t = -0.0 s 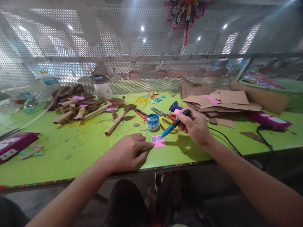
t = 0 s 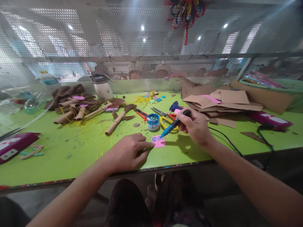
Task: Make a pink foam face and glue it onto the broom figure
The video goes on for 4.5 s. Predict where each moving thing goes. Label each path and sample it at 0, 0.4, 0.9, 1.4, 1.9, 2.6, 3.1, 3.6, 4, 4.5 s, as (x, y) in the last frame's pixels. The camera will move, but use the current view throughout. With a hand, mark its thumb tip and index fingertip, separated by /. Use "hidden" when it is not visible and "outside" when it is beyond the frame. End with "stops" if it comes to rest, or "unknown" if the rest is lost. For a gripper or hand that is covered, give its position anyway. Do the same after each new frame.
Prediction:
blue and black marker pen: (176, 124) (174, 128) (174, 130) stops
right hand: (178, 114)/(180, 120) (177, 119)/(178, 124) (176, 122)/(178, 125) (174, 124)/(176, 127) stops

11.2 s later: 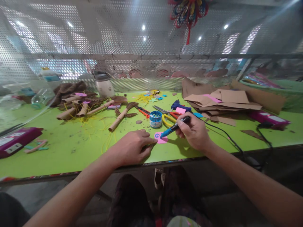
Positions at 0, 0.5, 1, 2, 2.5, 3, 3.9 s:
blue and black marker pen: (175, 127) (175, 127) (182, 122) (159, 106) (159, 109) (168, 101) (179, 122)
right hand: (178, 121)/(179, 123) (177, 122)/(179, 125) (187, 115)/(187, 119) (159, 101)/(164, 104) (160, 104)/(163, 107) (171, 91)/(173, 97) (183, 113)/(184, 118)

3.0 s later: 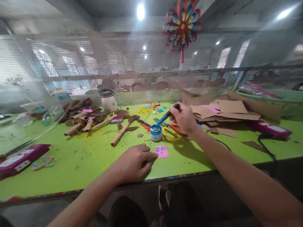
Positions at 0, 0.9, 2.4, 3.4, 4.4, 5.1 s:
blue and black marker pen: (167, 115) (179, 136) (177, 138) (178, 138) (175, 141) (174, 142)
right hand: (169, 107)/(172, 112) (182, 127)/(184, 131) (179, 130)/(182, 133) (181, 130)/(183, 134) (176, 135)/(177, 137) (175, 136)/(176, 138)

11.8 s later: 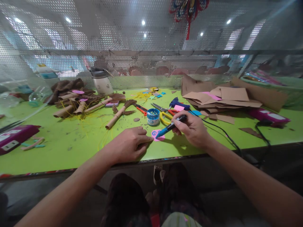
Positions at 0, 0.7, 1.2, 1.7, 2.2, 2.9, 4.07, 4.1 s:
right hand: (173, 121)/(174, 123) (176, 120)/(177, 122) (178, 117)/(179, 120) (174, 119)/(176, 123) stops

